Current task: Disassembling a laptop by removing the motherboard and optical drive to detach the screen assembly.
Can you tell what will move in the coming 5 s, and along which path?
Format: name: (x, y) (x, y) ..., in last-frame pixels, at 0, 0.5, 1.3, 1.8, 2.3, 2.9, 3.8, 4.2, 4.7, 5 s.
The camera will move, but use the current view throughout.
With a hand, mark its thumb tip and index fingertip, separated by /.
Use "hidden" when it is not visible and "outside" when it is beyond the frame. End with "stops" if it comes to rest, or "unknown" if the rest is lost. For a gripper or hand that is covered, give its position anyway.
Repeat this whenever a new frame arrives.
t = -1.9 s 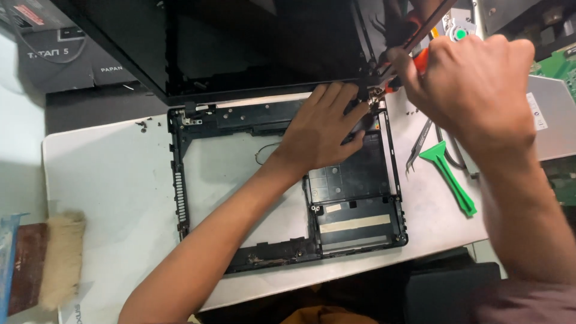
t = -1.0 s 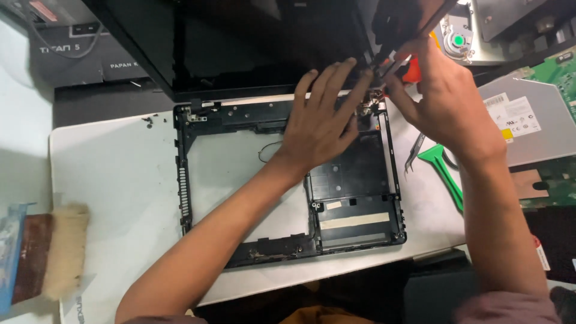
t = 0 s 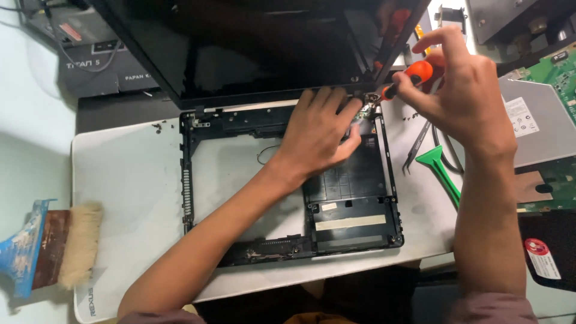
orange and black screwdriver: (409, 76) (401, 67) (396, 73) (396, 81) (400, 80) (400, 83) (397, 83) (423, 77) (405, 96) (450, 76)
left hand: (354, 124)/(353, 104) (369, 154)/(367, 118) (369, 161)/(365, 121) (366, 157)/(363, 134) (370, 157)/(364, 136) (365, 149)/(365, 142) (348, 145)/(341, 109) (350, 142)/(346, 107) (357, 136)/(358, 124) (362, 134)/(358, 129)
right hand: (404, 80)/(422, 46) (387, 72)/(395, 51) (389, 85)/(397, 64) (375, 71)/(402, 70) (385, 83)/(404, 53) (390, 82)/(402, 53) (389, 79)/(396, 64) (416, 65)/(420, 45) (387, 89)/(394, 76) (443, 59)/(442, 47)

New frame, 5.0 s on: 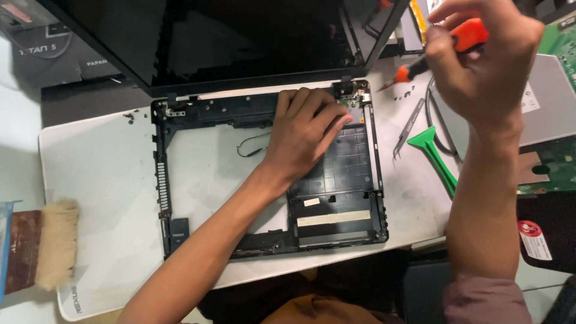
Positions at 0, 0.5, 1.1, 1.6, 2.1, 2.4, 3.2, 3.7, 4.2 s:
orange and black screwdriver: (445, 50) (395, 191) (399, 191) (404, 144) stops
small green circuit board with ribbon cable: (352, 107) (352, 107) (352, 107) (352, 107) (352, 107) (337, 106) (342, 108) (366, 107) (366, 97)
left hand: (349, 116)/(344, 111) (379, 111)/(376, 105) (408, 84)/(396, 80) (309, 186)/(288, 144) (327, 256)/(307, 166) (324, 254)/(304, 170) stops
right hand: (439, 29)/(438, 16) (331, 172)/(349, 158) (335, 166)/(335, 157) (378, 100)/(403, 99) (379, 114)/(385, 99) (362, 104)/(365, 92) (365, 96)/(368, 88) (392, 101)/(402, 86) (389, 82)/(397, 71)

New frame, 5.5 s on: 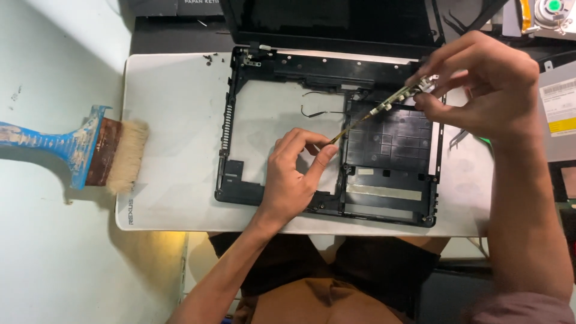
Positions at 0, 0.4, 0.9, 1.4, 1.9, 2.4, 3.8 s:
small green circuit board with ribbon cable: (396, 98) (381, 103) (383, 99) (390, 104) (391, 110) outside (516, 120)
left hand: (334, 152)/(329, 147) (333, 151)/(328, 146) (341, 164)/(336, 152) (327, 148)/(331, 138) (320, 147)/(329, 145) (359, 170)/(351, 171) (344, 170)/(336, 179)
right hand: (418, 104)/(443, 79) (411, 110)/(409, 99) (412, 100)/(415, 97) (417, 107)/(412, 90) (416, 112)/(411, 97) outside (367, 121)/(368, 107)

